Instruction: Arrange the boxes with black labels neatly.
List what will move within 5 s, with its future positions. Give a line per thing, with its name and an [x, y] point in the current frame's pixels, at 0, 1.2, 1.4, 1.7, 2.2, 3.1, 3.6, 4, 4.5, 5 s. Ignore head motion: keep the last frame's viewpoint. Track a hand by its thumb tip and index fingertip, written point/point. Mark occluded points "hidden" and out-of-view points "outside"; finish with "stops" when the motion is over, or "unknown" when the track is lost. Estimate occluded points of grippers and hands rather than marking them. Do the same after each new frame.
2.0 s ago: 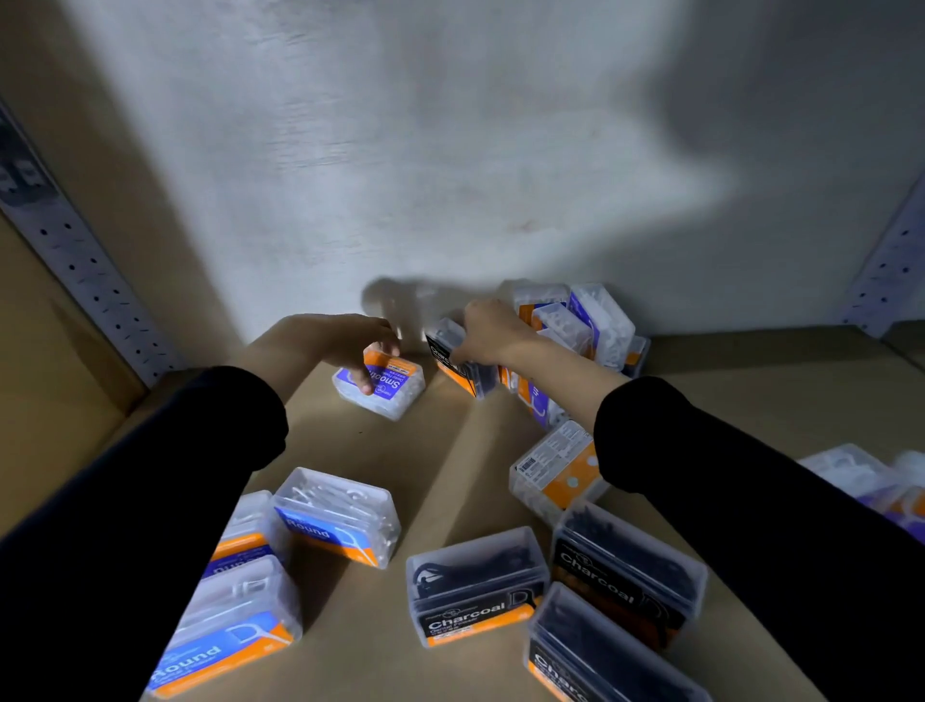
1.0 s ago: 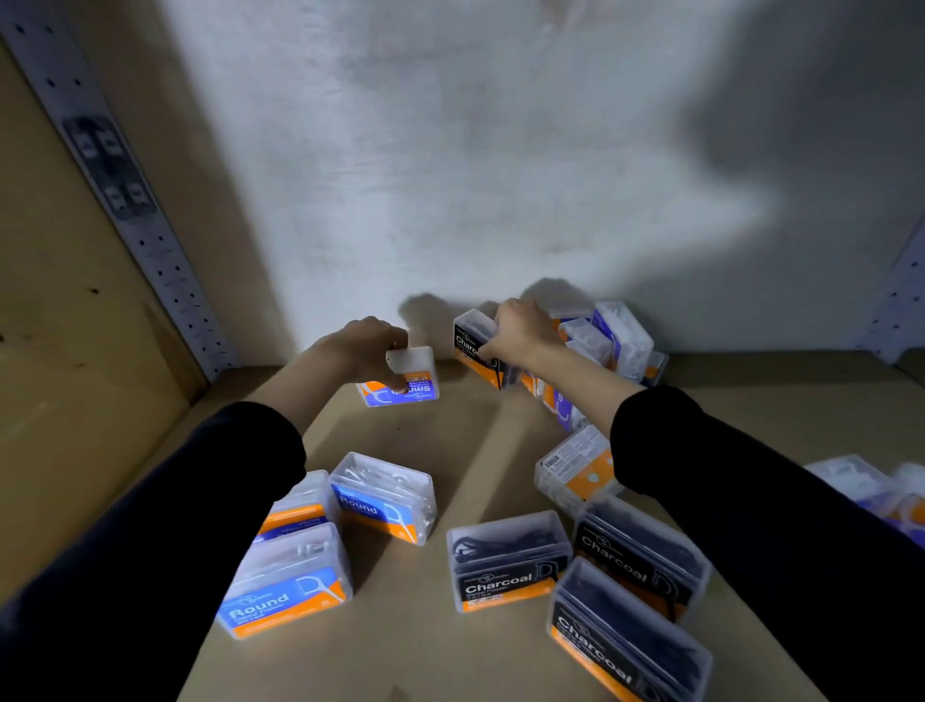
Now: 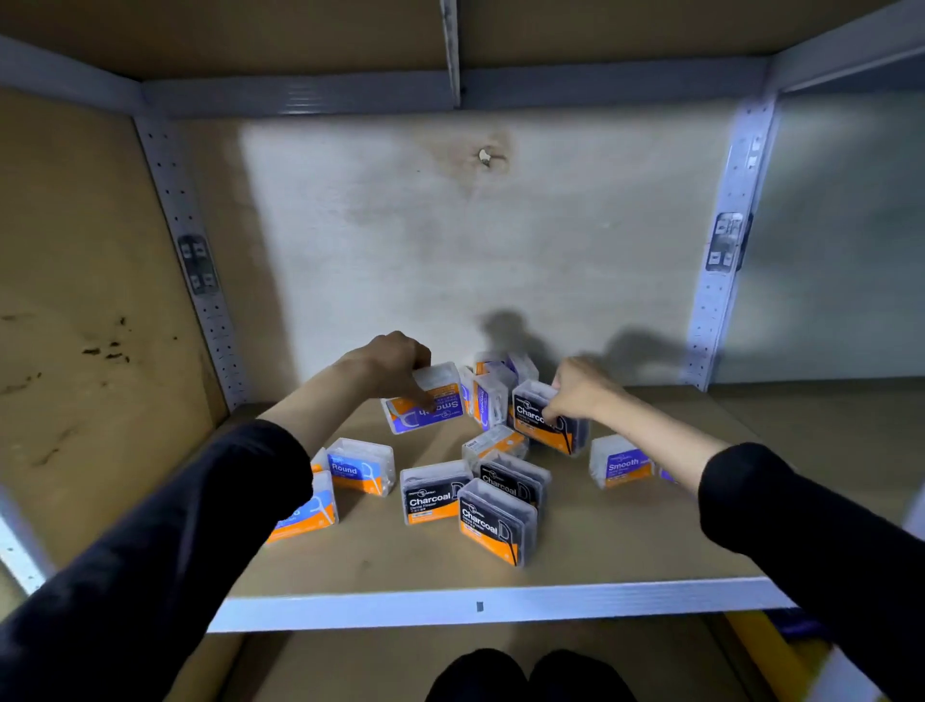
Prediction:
purple-label Smooth floss box: [423, 400] [420, 420] [424, 419] [451, 417] [579, 423] [669, 480] stops
black-label Charcoal floss box: [548, 418] [560, 486] stops
left hand: [435, 402]/[423, 377] [435, 422]/[421, 393] [439, 419]/[424, 391] [467, 418]/[452, 391] [590, 427]/[572, 399] [679, 484]/[660, 446] [660, 457]/[652, 434] [588, 445]/[585, 435] [512, 422]/[508, 412] [505, 421]/[502, 409]
right hand: [543, 421]/[565, 405] [557, 483]/[565, 467] [550, 475]/[574, 470] [619, 460]/[625, 463] [651, 530]/[664, 505] [668, 551]/[661, 585] [666, 526]/[678, 546] [646, 489]/[647, 492] [607, 452]/[603, 455] [556, 429]/[558, 431]

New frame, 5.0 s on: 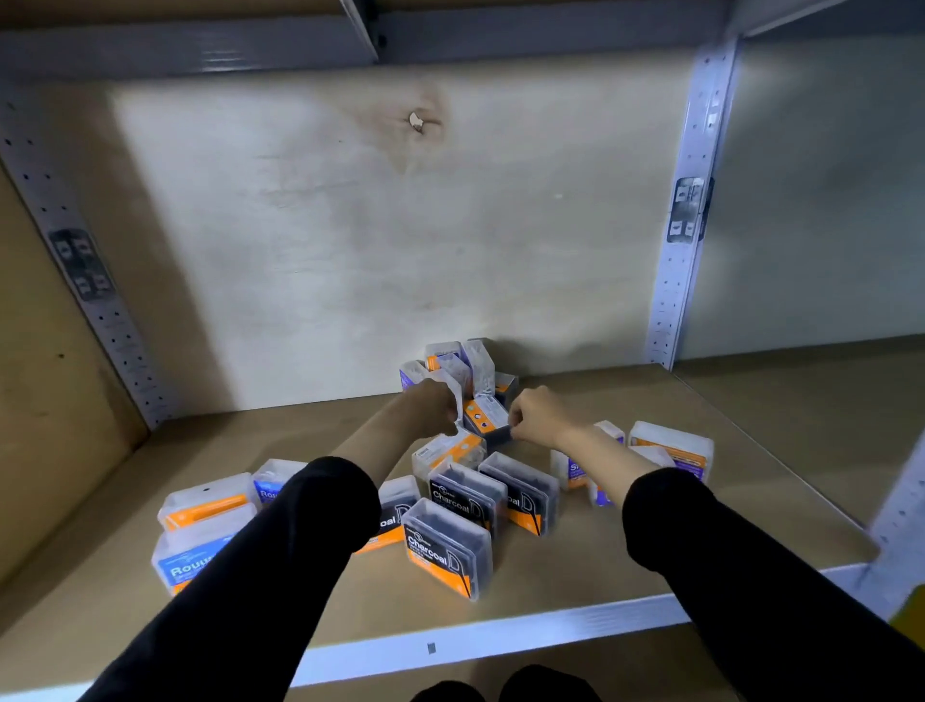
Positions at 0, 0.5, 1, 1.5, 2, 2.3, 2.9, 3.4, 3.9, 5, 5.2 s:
blue-label Round floss box: [448, 453] [455, 452] [425, 442] [417, 448] [411, 440] [392, 423] [347, 408] [299, 409] [262, 478] [243, 578] [259, 584]
black-label Charcoal floss box: [487, 417] [480, 418] [494, 409] [503, 416] [501, 416] [481, 432] [472, 450] stops
left hand: [455, 426]/[453, 410] [476, 457]/[450, 433] [426, 420]/[421, 426] [436, 420]/[423, 410] [420, 434]/[409, 409] [403, 419]/[392, 395] [357, 404]/[345, 378] [305, 404]/[295, 370] [266, 478]/[253, 438] [248, 570]/[241, 519] [259, 524]/[257, 495]
right hand: [511, 429]/[514, 430] [484, 429]/[489, 423] [495, 411]/[504, 413] [481, 395]/[498, 396] [488, 411]/[506, 399] [479, 435]/[487, 423] [451, 422]/[459, 426] [310, 573]/[312, 543] [321, 606]/[329, 553] [327, 607]/[346, 581] [345, 579]/[355, 602]

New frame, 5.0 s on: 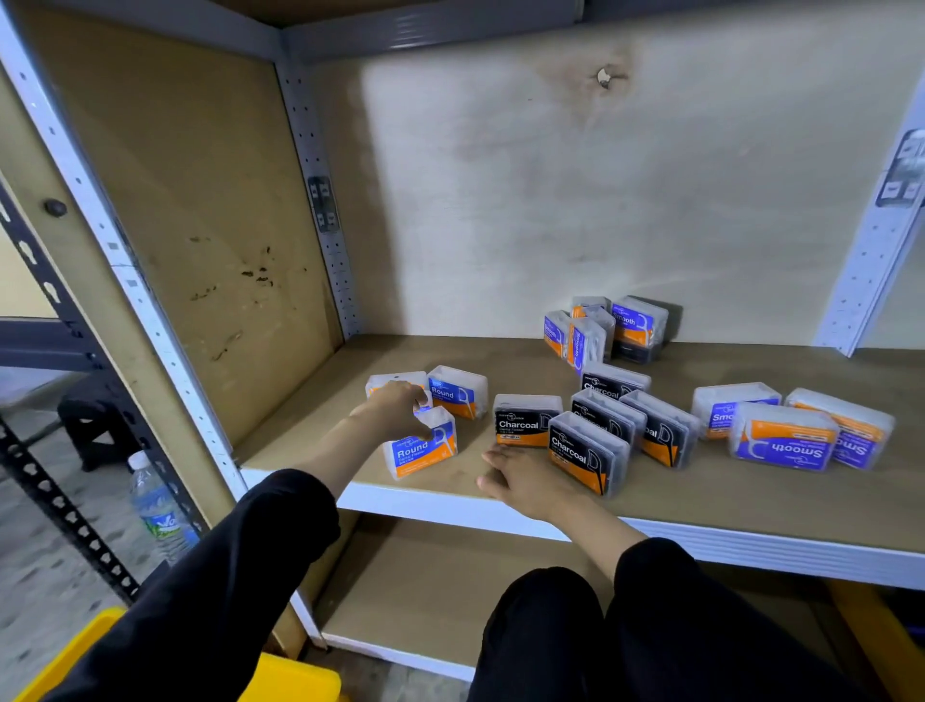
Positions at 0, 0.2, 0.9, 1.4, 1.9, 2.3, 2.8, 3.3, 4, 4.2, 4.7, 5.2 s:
purple-label Smooth floss box: [585, 344] [585, 344] [585, 344] [585, 343] [588, 349] [605, 352] [612, 361] [623, 352] [704, 314] [749, 330] [900, 455] outside
purple-label Smooth floss box: [558, 331] [558, 331] [558, 331] [558, 331] [559, 338] [561, 342] [551, 343] [545, 340] [593, 292] [638, 310] [767, 437] [799, 473]
left hand: [432, 431]/[425, 398] [443, 398]/[440, 381] [514, 330]/[519, 321] [539, 327]/[543, 311] [555, 329]/[567, 310] [551, 334]/[563, 313] [548, 343]/[551, 319] [540, 345]/[539, 332] [591, 303]/[578, 286] [636, 320]/[624, 303] [769, 445]/[754, 414] [803, 479]/[804, 443]
right hand: [483, 474]/[494, 466] [500, 457]/[507, 474] [573, 336]/[568, 337] [579, 318]/[582, 315] [573, 327]/[578, 319] [603, 346]/[601, 324] [620, 364]/[618, 343] [620, 351]/[622, 330] [702, 320]/[704, 297] [746, 335]/[746, 310] [893, 459]/[903, 429] [922, 499]/[922, 471]

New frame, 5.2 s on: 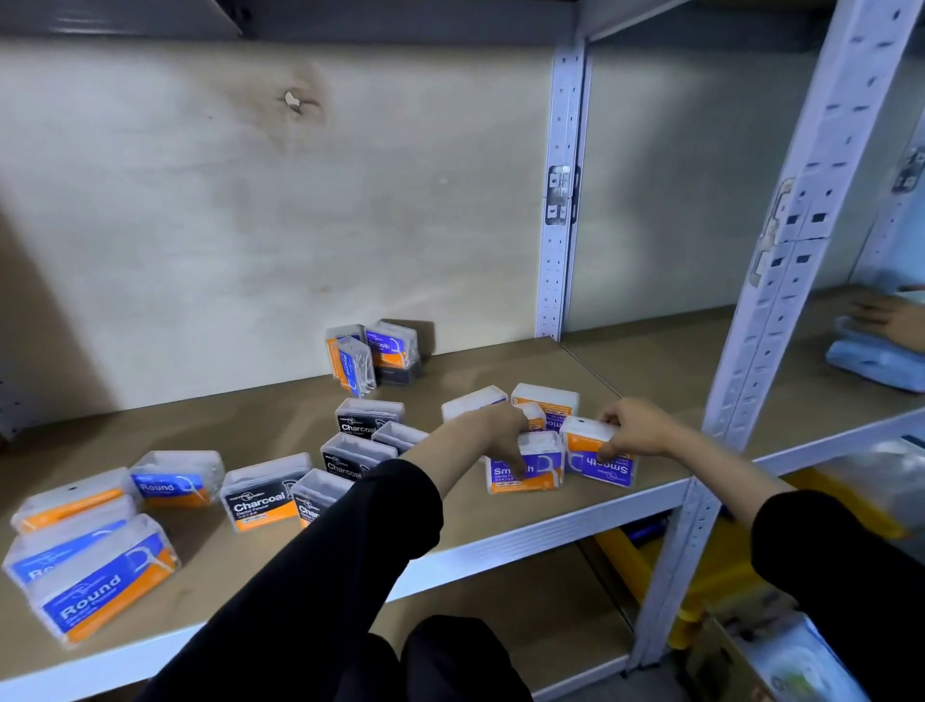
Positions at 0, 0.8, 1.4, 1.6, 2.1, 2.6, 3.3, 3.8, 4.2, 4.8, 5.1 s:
purple-label Smooth floss box: [392, 344] [392, 344] [392, 344] [392, 344] [390, 344] [396, 350] [489, 366] [487, 380] stops
blue-label Round floss box: [356, 366] [356, 366] [356, 366] [356, 366] [357, 372] [356, 376] [352, 355] [342, 342] [321, 343] [219, 363] [126, 386]
left hand: [525, 469]/[526, 434] [480, 421]/[481, 406] [349, 392]/[353, 379] [333, 374]/[336, 365] [352, 356]/[366, 333] [355, 366]/[374, 345] [340, 351]/[332, 333] [331, 337]/[321, 321] [312, 339]/[298, 321] [209, 360]/[186, 339] [108, 388]/[84, 358]
right hand: [598, 458]/[598, 434] [541, 402]/[539, 393] [432, 388]/[429, 379] [417, 370]/[416, 362] [391, 338]/[399, 321] [391, 343]/[400, 329] [487, 364]/[493, 348] [491, 387]/[496, 371] [483, 372]/[491, 360] [354, 381]/[355, 378] [273, 439]/[271, 431]

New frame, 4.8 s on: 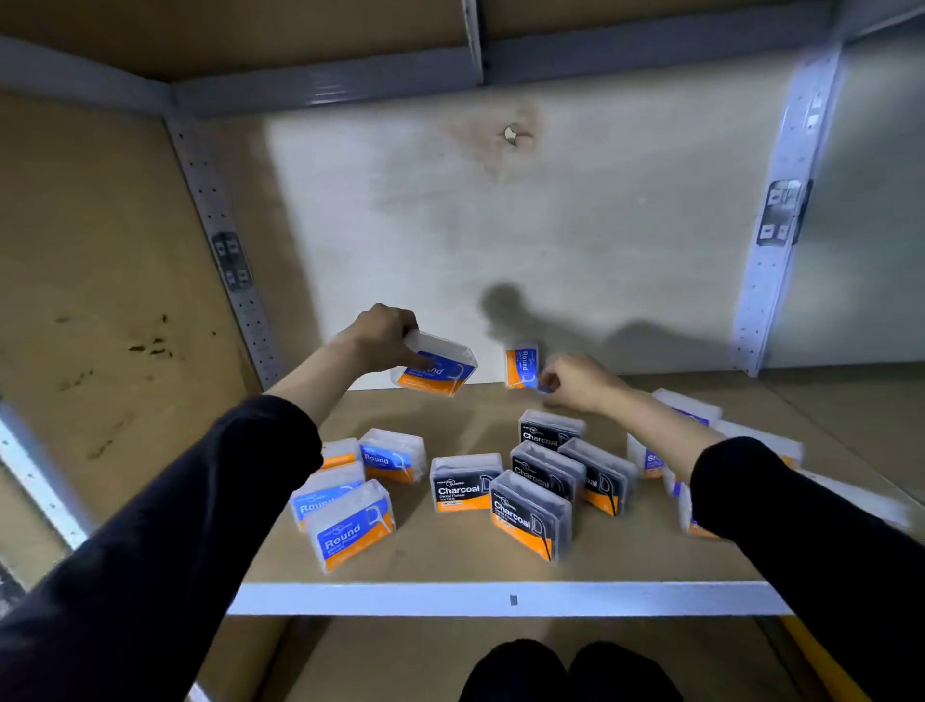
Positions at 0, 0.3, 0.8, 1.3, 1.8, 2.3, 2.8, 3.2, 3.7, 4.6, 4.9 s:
blue-label Round floss box: [434, 365] [374, 377] [326, 412] [293, 428] [239, 502] [249, 515] stops
left hand: [432, 362]/[413, 342] [368, 378]/[351, 352] [323, 409]/[302, 387] [288, 427]/[261, 420] [238, 509]/[191, 505] [256, 524]/[202, 520] [237, 463]/[222, 461] [351, 424]/[348, 410] [452, 398]/[452, 384] [515, 355]/[521, 338] [513, 346]/[519, 339]
right hand: [545, 395]/[543, 392] [476, 439]/[471, 432] [404, 544]/[401, 513] [404, 552]/[404, 516] [404, 556]/[404, 522] [404, 557]/[404, 522] [419, 549]/[428, 547] [446, 462]/[446, 458] [535, 408]/[528, 406] [564, 379]/[573, 373] [564, 389]/[578, 378]

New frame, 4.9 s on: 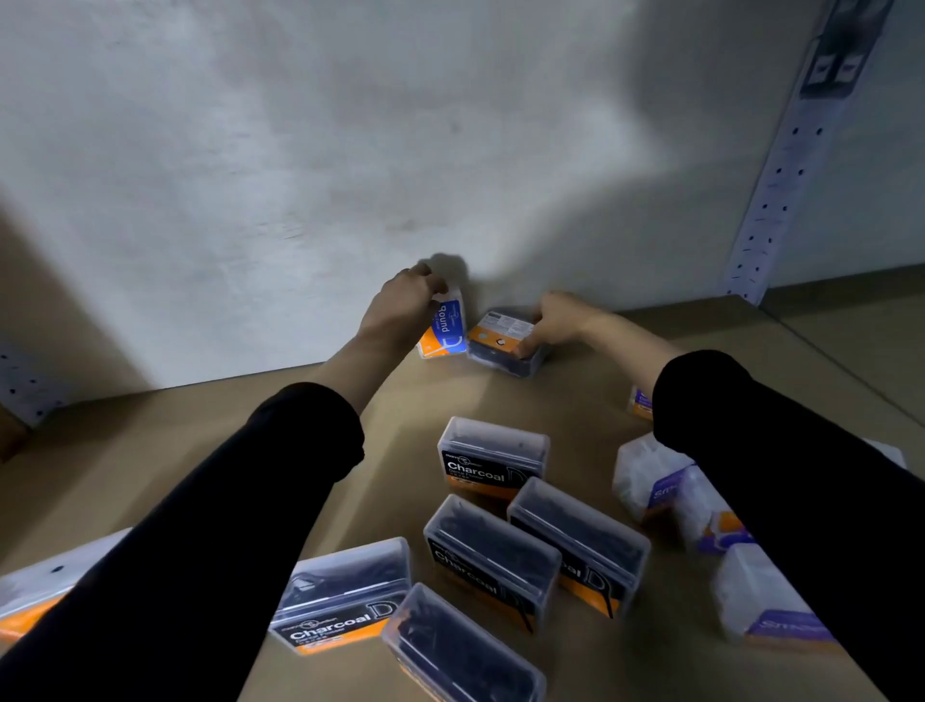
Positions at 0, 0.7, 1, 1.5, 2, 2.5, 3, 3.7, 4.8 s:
blue-label Round floss box: [444, 324] [435, 333] [396, 349] [219, 360] [135, 372] [90, 379] outside outside outside
black-label Charcoal floss box: [506, 343] [501, 353] [473, 357] [335, 434] [335, 496] [331, 499] [330, 515] stops
left hand: [428, 295]/[437, 281] [439, 321]/[435, 286] [394, 331]/[371, 300] [206, 347]/[179, 309] [118, 351]/[85, 310] [73, 357]/[32, 309] outside outside outside
right hand: [512, 355]/[529, 332] [513, 361]/[516, 333] [484, 360]/[482, 324] [363, 436]/[365, 383] [363, 494]/[372, 459] [357, 498]/[372, 461] [337, 470]/[344, 442] outside outside/[229, 667]

